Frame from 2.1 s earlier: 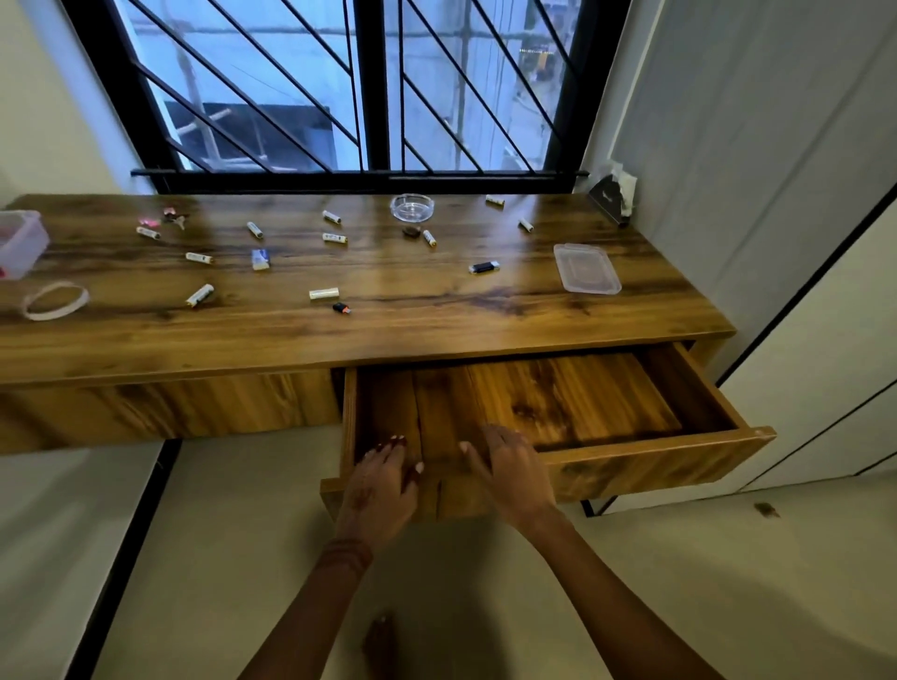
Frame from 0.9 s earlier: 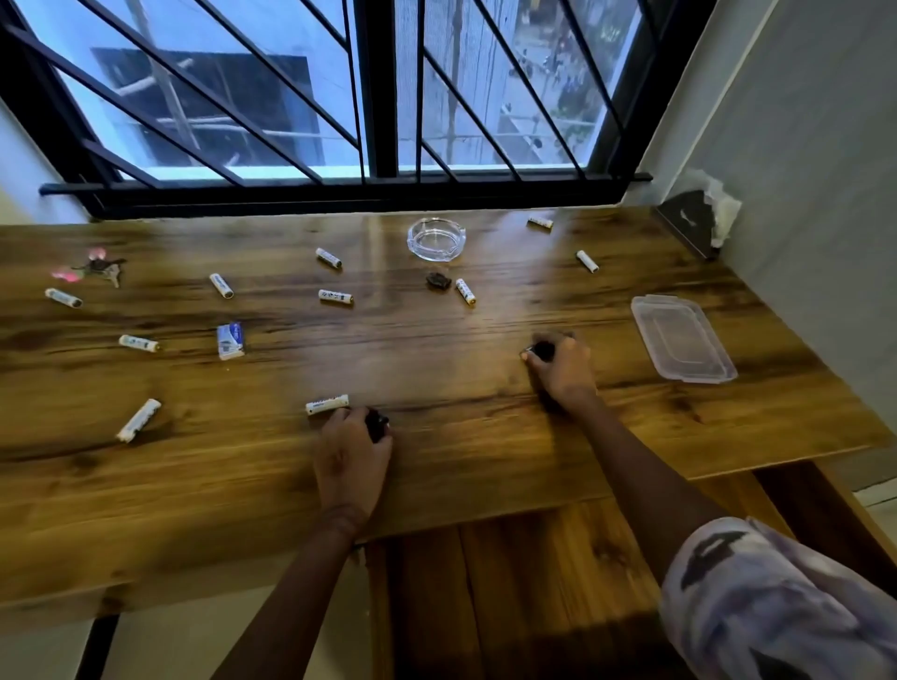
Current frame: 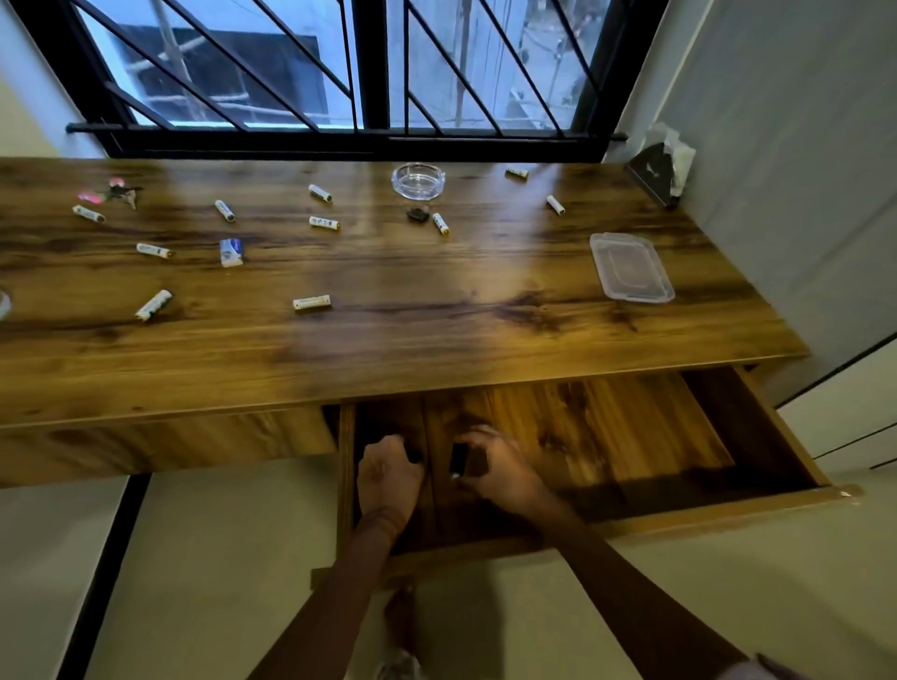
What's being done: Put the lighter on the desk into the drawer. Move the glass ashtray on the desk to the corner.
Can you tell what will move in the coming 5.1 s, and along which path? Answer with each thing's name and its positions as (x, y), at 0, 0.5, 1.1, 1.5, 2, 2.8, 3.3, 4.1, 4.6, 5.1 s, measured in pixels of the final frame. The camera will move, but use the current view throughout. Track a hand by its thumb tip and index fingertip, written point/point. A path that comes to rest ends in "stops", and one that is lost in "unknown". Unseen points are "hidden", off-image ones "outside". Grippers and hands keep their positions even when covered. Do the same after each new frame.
black and blue lighter: (458, 458) (441, 461) (444, 492) (444, 492) (444, 492) hidden hidden hidden hidden hidden
small black and red lighter: (413, 451) (413, 470) (412, 498) (412, 498) (412, 498) hidden hidden hidden hidden hidden
wooden desk drawer: (575, 470) (575, 470) (575, 470) (582, 473) (575, 454) (562, 404) (572, 400) (571, 391) stops
left hand: (411, 455)/(409, 448) (414, 468)/(413, 472) (426, 498)/(413, 481) (444, 574)/(395, 539) (425, 549)/(392, 478) (382, 432)/(368, 375) (390, 452)/(366, 382) (374, 278)/(336, 226) (381, 199)/(354, 154) (404, 192)/(380, 165)
right hand: (454, 476)/(453, 432) (443, 478)/(433, 440) (479, 498)/(488, 449) (506, 558)/(540, 496) (497, 507)/(537, 453) (486, 407)/(511, 356) (480, 425)/(507, 365) (411, 246)/(443, 226) (407, 184)/(431, 153) (422, 192)/(437, 162)

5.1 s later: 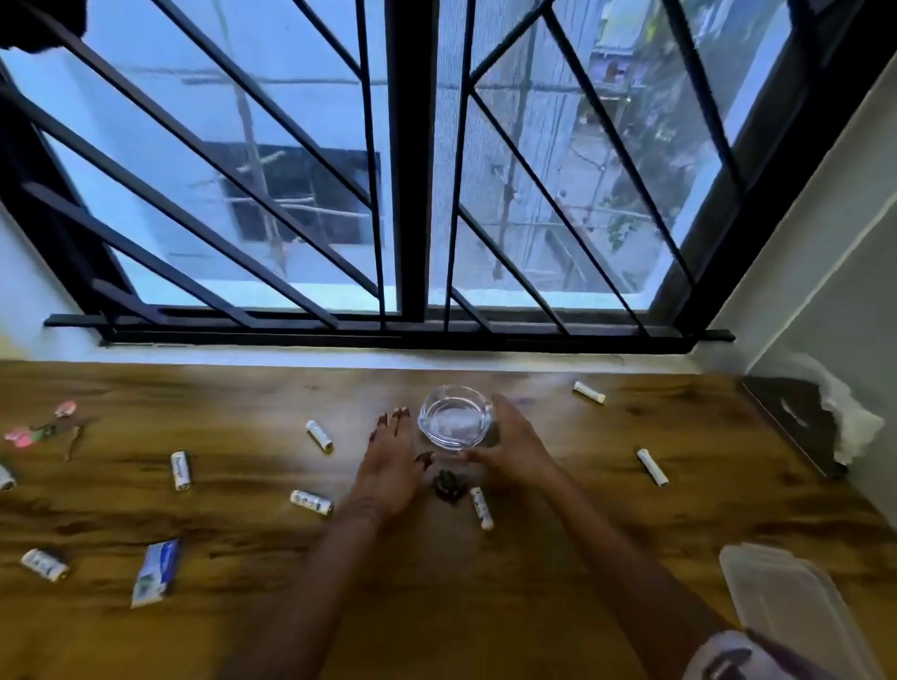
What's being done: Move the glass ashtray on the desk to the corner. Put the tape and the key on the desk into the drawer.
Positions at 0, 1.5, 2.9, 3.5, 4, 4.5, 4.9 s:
round glass ashtray: (455, 418) (742, 430) stops
left hand: (432, 448)/(403, 401) (714, 438)/(726, 423) (700, 452)/(691, 395) outside/(452, 572) outside outside outside
right hand: (457, 455)/(481, 401) (717, 451)/(778, 427) (722, 444)/(764, 414) (529, 679)/(598, 602) outside outside outside

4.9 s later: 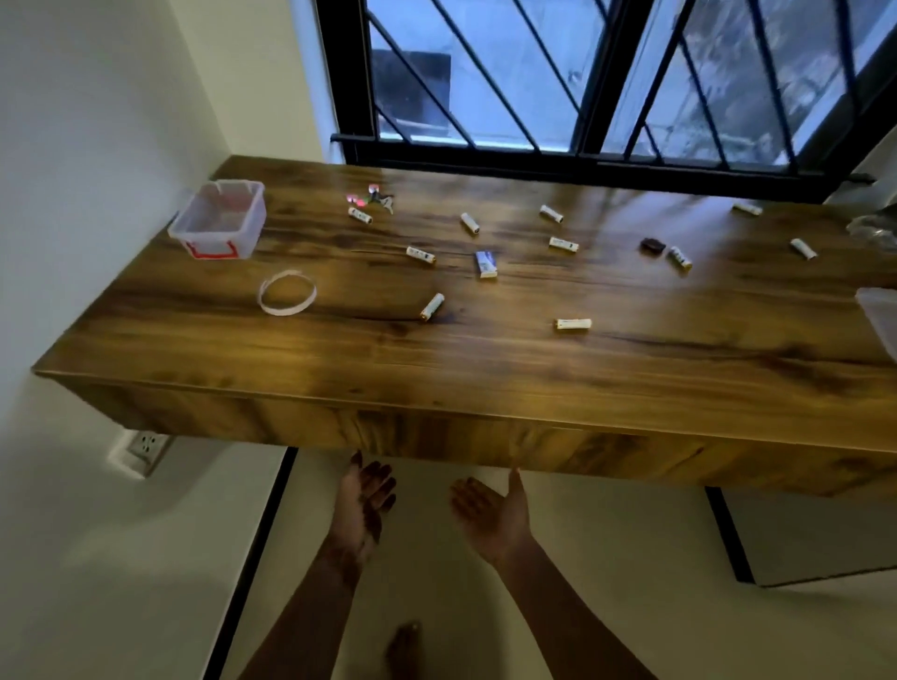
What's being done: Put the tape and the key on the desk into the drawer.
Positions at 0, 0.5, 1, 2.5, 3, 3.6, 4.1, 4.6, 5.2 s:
wooden desk drawer: (350, 428) (340, 435) (333, 449) (334, 463) (336, 482) (346, 489) (332, 519) stops
left hand: (363, 456)/(382, 460) (316, 426)/(365, 433) (336, 451)/(366, 458) outside/(311, 587) outside outside outside/(212, 664) (280, 411)/(255, 356) (253, 300)/(229, 257)
right hand: (508, 468)/(467, 484) (504, 454)/(452, 457) (497, 477)/(458, 485) outside/(456, 613) outside outside outside/(392, 667) (367, 381)/(403, 350) (314, 282)/(342, 260)

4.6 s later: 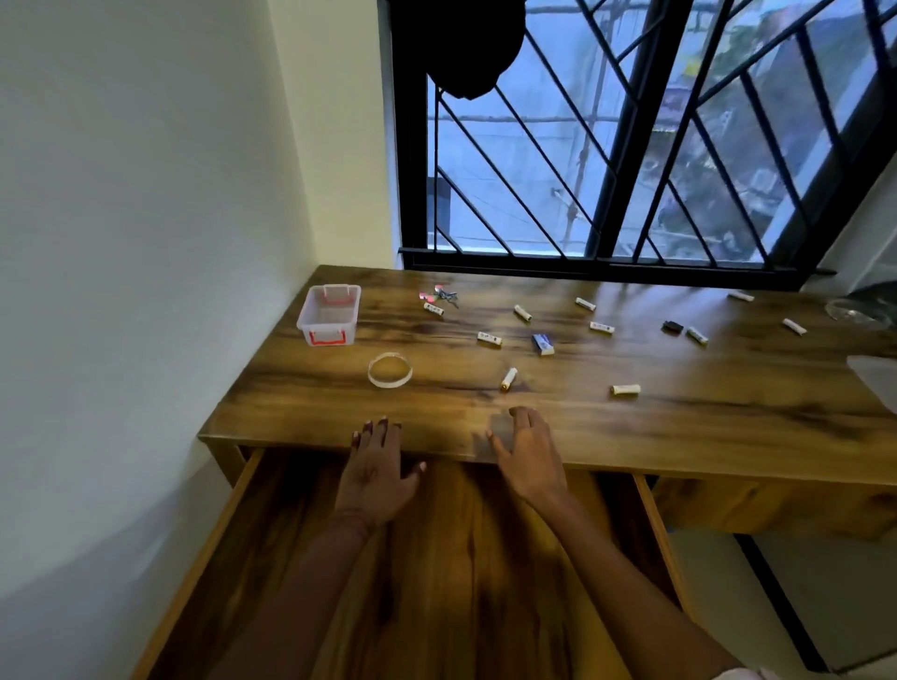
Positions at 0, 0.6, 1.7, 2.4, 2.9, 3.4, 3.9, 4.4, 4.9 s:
thin roll of clear tape: (390, 370) (390, 370) (425, 426) outside outside stops
small blue and white eraser: (542, 344) (542, 344) (542, 344) (542, 344) (542, 344) (542, 344) (539, 340) (549, 383) (526, 633)
left hand: (422, 456)/(395, 414) (376, 374)/(354, 341) (411, 462)/(404, 419) outside (565, 661)/(558, 609) (511, 409)/(503, 376) (486, 385)/(477, 360) (489, 426)/(473, 396) (491, 619)/(455, 566)
right hand: (489, 430)/(508, 407) (424, 359)/(441, 342) (429, 457)/(448, 415) outside/(604, 655) (582, 665)/(596, 591) (548, 391)/(554, 374) (540, 345)/(539, 342) (548, 397)/(549, 382) (521, 650)/(515, 617)

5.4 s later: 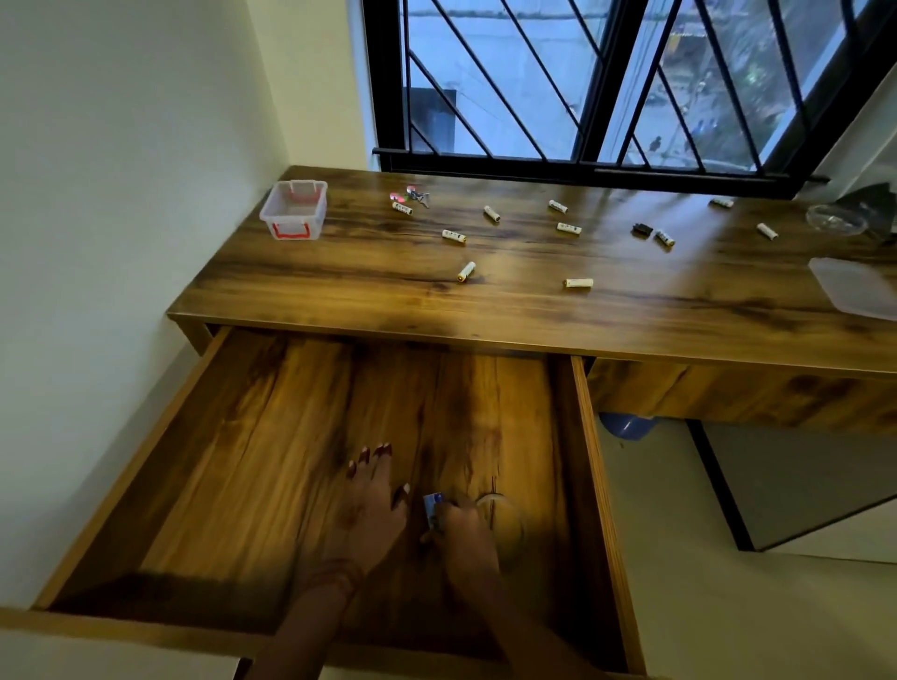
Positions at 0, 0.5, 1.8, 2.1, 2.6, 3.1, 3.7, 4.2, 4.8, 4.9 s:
small dark clip: (642, 230) (642, 230) (642, 230) (642, 230) (636, 226) (581, 222) (481, 377) (483, 444) (487, 429) (487, 429)
left hand: (403, 476)/(382, 433) (453, 382)/(437, 342) (636, 255)/(617, 226) (602, 223)/(584, 199) (565, 216)/(545, 199) (537, 243)/(512, 226) (433, 386)/(394, 369) (430, 450)/(382, 437) (406, 318)/(368, 301) (406, 287)/(370, 271)
right hand: (433, 526)/(436, 497) (485, 406)/(486, 394) (692, 243)/(690, 238) (653, 228)/(654, 216) (641, 223)/(634, 224) (577, 231)/(570, 221) (479, 391)/(466, 379) (480, 456)/(461, 446) (430, 281)/(429, 281) (425, 242)/(426, 243)

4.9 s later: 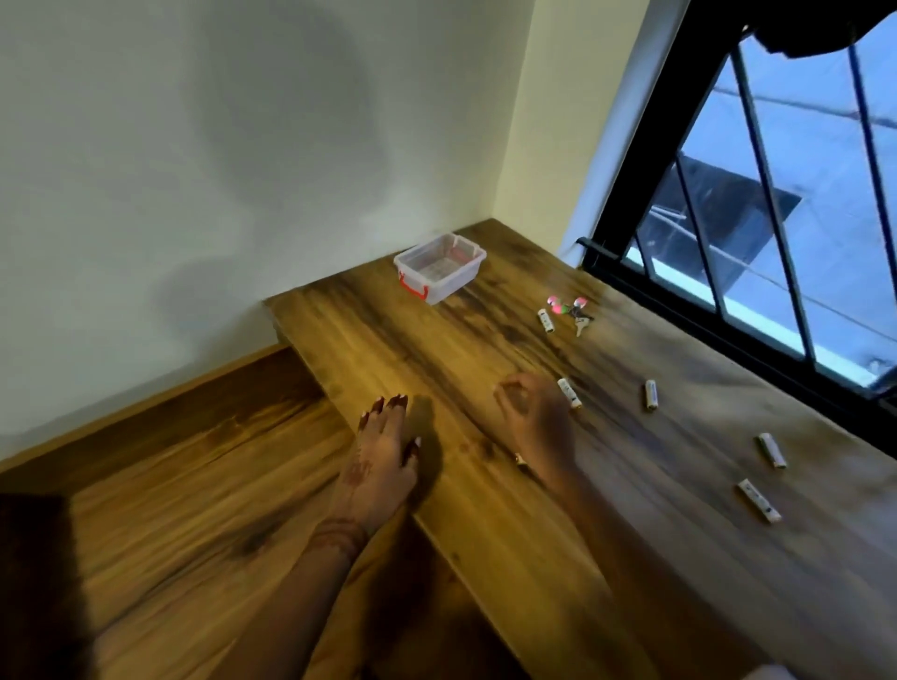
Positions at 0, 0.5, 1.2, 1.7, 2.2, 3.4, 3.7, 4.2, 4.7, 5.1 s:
keys with pink keychain: (572, 310) (570, 307) (561, 314) (330, 513) (203, 605) (217, 614) stops
wooden desk drawer: (224, 547) (224, 547) (224, 547) (224, 547) (224, 547) (224, 547) (224, 547) (224, 547) (185, 606) (258, 565)
left hand: (418, 433)/(400, 386) (465, 379)/(449, 342) (429, 408)/(411, 365) (236, 562)/(211, 505) (118, 666)/(78, 599) (89, 662)/(80, 579) outside/(83, 620) outside/(73, 632) outside/(98, 655) outside/(201, 595)
right hand: (496, 390)/(501, 391) (568, 312)/(578, 305) (561, 279)/(567, 288) (331, 458)/(331, 463) (220, 568)/(222, 569) (278, 629)/(286, 597) outside outside outside outside

